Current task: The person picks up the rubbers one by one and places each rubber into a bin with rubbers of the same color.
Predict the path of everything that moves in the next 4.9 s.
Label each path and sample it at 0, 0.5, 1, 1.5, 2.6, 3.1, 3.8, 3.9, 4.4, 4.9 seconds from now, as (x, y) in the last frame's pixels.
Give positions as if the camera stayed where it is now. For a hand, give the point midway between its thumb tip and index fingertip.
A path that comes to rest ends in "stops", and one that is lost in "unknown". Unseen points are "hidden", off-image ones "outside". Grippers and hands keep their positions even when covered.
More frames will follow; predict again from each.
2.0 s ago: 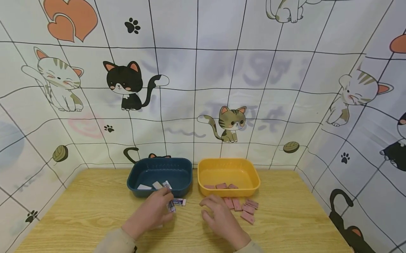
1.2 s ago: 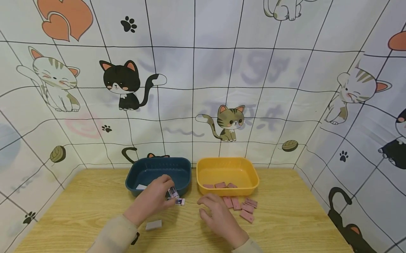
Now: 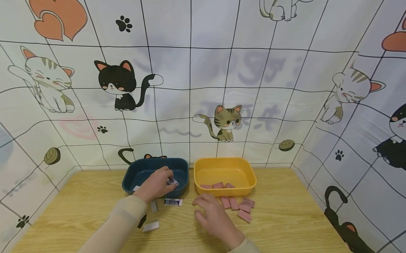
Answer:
left hand: (177, 184) (177, 185) (178, 186) (177, 187) (173, 178) (177, 180) (183, 187) (184, 189) (188, 193) (196, 200)
right hand: (195, 208) (195, 210) (195, 210) (195, 211) (202, 207) (210, 203) (220, 200) (221, 199) (223, 200) (224, 204)

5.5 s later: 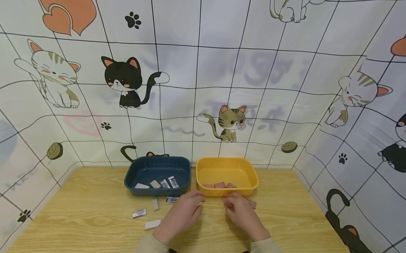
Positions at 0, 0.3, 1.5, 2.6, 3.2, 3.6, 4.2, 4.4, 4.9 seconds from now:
pink rubber: (225, 201) (226, 201) (226, 204) (226, 209) (229, 202) (235, 192) (239, 182) stops
left hand: (207, 204) (209, 208) (214, 215) (213, 215) (217, 217) (219, 215) (224, 213) (225, 213) (228, 213)
right hand: (228, 209) (230, 211) (229, 207) (229, 214) (232, 204) (237, 194) (243, 185) stops

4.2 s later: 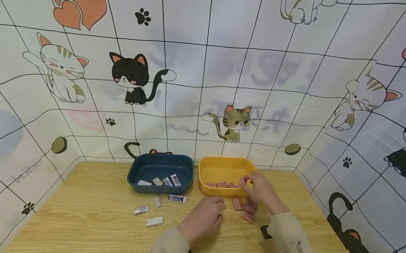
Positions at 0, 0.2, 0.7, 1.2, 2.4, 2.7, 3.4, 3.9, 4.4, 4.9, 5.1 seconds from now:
left hand: (226, 213) (227, 213) (230, 213) (231, 214) (226, 215) (220, 211) (200, 208) (191, 206) (185, 206) stops
right hand: (245, 186) (246, 184) (244, 183) (243, 184) (242, 184) (242, 183) (238, 182) (229, 189) (221, 194) (215, 196) (214, 197)

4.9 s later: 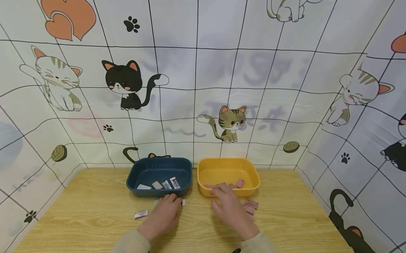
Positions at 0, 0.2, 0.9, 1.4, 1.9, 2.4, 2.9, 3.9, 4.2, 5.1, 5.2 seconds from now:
long rubber with dark blue sleeve: (181, 202) (181, 204) (179, 215) (178, 216) (179, 204) (180, 183) (183, 173) (184, 176) (185, 176) (185, 180) (185, 182)
left hand: (183, 207) (182, 208) (180, 219) (181, 218) (183, 202) (182, 183) (184, 175) stops
right hand: (213, 197) (212, 198) (210, 201) (207, 204) (205, 204) (204, 202) (205, 198) (203, 200) stops

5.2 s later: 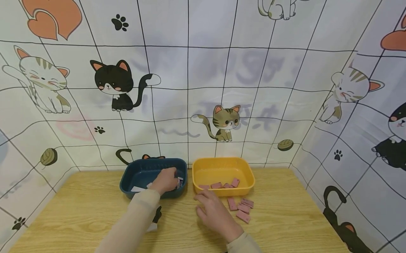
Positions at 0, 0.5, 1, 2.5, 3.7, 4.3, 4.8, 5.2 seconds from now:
pink rubber: (232, 204) (232, 204) (232, 204) (229, 205) (226, 210) (223, 210) (222, 202) (223, 193)
left hand: (179, 177) (176, 180) (176, 186) (188, 207) (193, 212) (198, 216) (203, 216) (207, 214)
right hand: (198, 203) (198, 205) (202, 206) (231, 208) (229, 213) (226, 212) (224, 204) (224, 195)

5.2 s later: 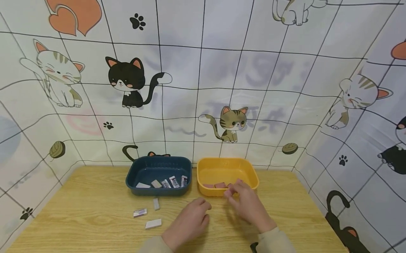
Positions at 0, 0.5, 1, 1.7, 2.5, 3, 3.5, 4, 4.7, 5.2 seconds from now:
pink rubber: (229, 193) (231, 185) (232, 181) (230, 180) stops
left hand: (212, 213) (219, 210) (224, 209) (226, 211) (225, 212) (224, 212) (221, 214) (208, 214) (183, 212) (172, 215)
right hand: (229, 195) (233, 187) (234, 184) (234, 182) (231, 182) (231, 182) (235, 179) (237, 179) (232, 183) (225, 189)

